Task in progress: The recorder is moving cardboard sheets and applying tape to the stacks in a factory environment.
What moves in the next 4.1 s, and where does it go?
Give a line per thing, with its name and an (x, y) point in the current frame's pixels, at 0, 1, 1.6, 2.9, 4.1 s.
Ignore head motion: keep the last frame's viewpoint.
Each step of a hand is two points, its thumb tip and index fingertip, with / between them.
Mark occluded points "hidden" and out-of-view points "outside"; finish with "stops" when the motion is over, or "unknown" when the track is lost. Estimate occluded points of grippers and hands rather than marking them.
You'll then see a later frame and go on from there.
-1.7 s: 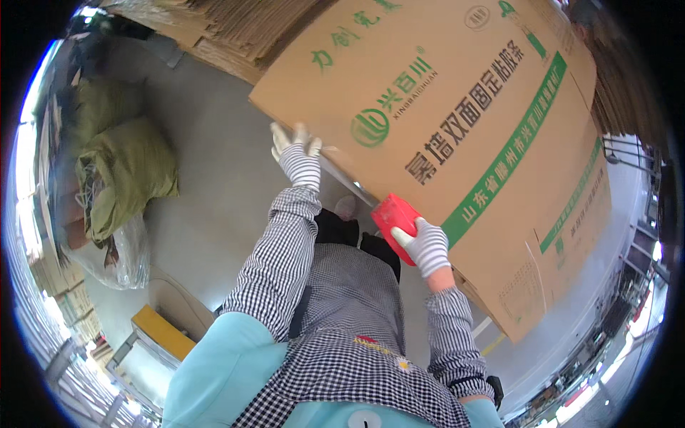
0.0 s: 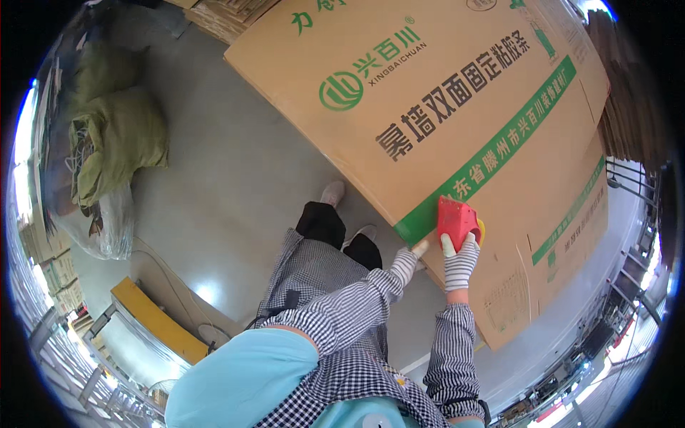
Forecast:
red tape dispenser: (457, 221) (428, 306) (441, 405) (407, 357) (429, 355)
flattened cardboard box with green print: (428, 107) (449, 87) (461, 102) (403, 146) outside
left hand: (424, 235)/(420, 233) (330, 153)/(351, 157) (328, 229)/(337, 215) (257, 283)/(262, 269) (86, 267)/(154, 277)
right hand: (445, 237)/(465, 239) (440, 314)/(433, 300) (438, 415)/(448, 401) (395, 357)/(409, 359) (427, 353)/(431, 350)

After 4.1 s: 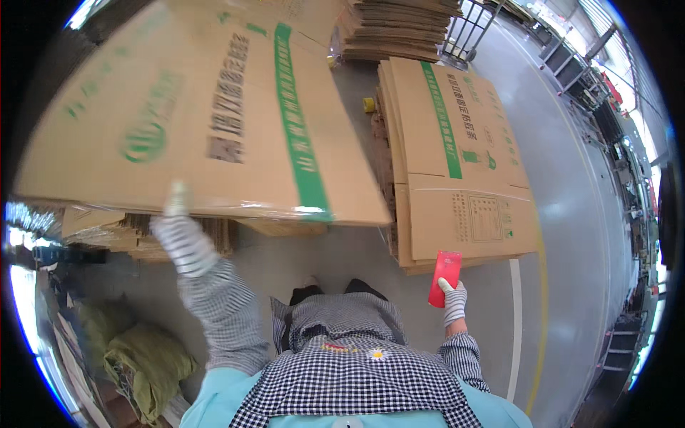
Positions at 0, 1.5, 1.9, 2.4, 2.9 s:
red tape dispenser: (445, 278) (378, 209) (297, 152) (296, 137) (304, 139)
flattened cardboard box with green print: (214, 112) (295, 175) (288, 165) stops
left hand: (147, 217)/(163, 234) (384, 251)/(387, 238) (262, 152)/(294, 145) (259, 144)/(264, 149) (227, 153)/(233, 154)
right hand: (439, 278)/(445, 275) (392, 195)/(390, 198) (301, 150)/(304, 151) (294, 135)/(304, 135) (301, 134)/(316, 135)

